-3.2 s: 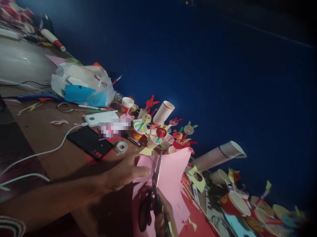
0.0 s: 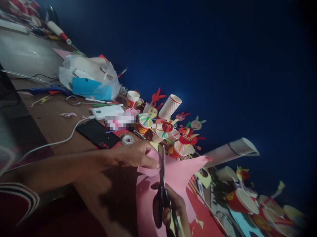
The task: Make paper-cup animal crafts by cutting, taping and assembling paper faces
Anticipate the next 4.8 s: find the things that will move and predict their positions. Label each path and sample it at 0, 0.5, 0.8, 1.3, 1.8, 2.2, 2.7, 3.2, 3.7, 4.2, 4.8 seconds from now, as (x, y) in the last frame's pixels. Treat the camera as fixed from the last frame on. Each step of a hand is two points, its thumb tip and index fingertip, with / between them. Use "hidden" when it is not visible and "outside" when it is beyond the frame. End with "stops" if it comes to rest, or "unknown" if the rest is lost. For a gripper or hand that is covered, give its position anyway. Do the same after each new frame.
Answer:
black-handled scissors: (162, 186) (165, 185) (171, 185) (177, 184) (175, 184) (177, 184) (176, 184) stops
large pink paper sheet: (158, 191) (160, 190) (162, 192) (165, 193) (163, 194) (163, 197) (161, 196) stops
left hand: (161, 167)/(154, 167) (164, 161)/(161, 167) (169, 159)/(158, 163) (174, 158)/(166, 161) (174, 159)/(160, 159) (177, 163)/(166, 162) (173, 160)/(163, 161) (173, 160)/(163, 160) (173, 163)/(165, 162) (173, 167)/(161, 161) (176, 160)/(164, 160)
right hand: (163, 208)/(151, 190) (167, 212)/(153, 190) (174, 209)/(158, 187) (181, 209)/(162, 186) (180, 209)/(160, 185) (178, 209)/(160, 186) (177, 208)/(159, 187) (174, 206)/(161, 186) (174, 204)/(162, 187) (173, 206)/(158, 186) (171, 200)/(160, 186)

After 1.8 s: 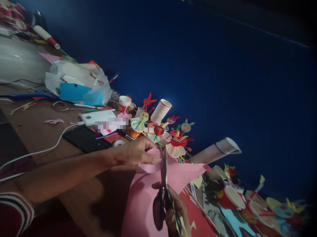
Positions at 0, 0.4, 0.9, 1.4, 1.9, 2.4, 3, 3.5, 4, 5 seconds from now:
left hand: (162, 161)/(149, 162) (165, 164)/(155, 165) (161, 162)/(152, 164) (161, 163)/(152, 163) (161, 166)/(155, 165) (161, 169)/(151, 165) (164, 162)/(153, 163) (163, 167)/(153, 165) (163, 167)/(150, 163) (161, 169)/(147, 163)
right hand: (168, 210)/(151, 188) (166, 209)/(150, 189) (164, 208)/(150, 191) (163, 207)/(152, 189) (163, 206)/(152, 190) (161, 208)/(149, 190) (160, 202)/(151, 190) (161, 207)/(148, 190) (154, 197)/(152, 185) (157, 199)/(154, 188)

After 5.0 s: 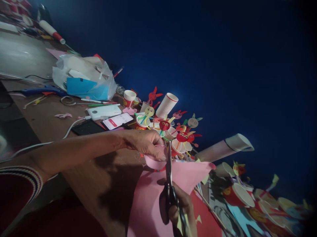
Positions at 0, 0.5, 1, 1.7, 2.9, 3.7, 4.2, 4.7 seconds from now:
black-handled scissors: (169, 182) (168, 180) (168, 179) (196, 174) (202, 175) (199, 171) (188, 172) (192, 169)
large pink paper sheet: (156, 194) (157, 192) (157, 190) (169, 192) stops
small round pink paper cutout: (156, 160) (155, 160) (154, 159) (169, 180) (185, 179) (183, 172) (163, 173) (166, 167)
small yellow paper scrap: hidden hidden hidden (182, 215) (182, 199) (137, 176) stops
left hand: (169, 164)/(153, 158) (168, 163)/(154, 161) (166, 164)/(156, 161) (168, 193)/(162, 188) (180, 197)/(175, 191) (145, 172)/(147, 171) (171, 175)/(167, 175) (173, 168)/(170, 168)
right hand: (164, 192)/(160, 182) (170, 205)/(156, 183) (168, 200)/(157, 185) (175, 183)/(184, 169) (187, 174)/(193, 169) (183, 170)/(189, 166) (175, 171)/(180, 167) (178, 169)/(182, 167)

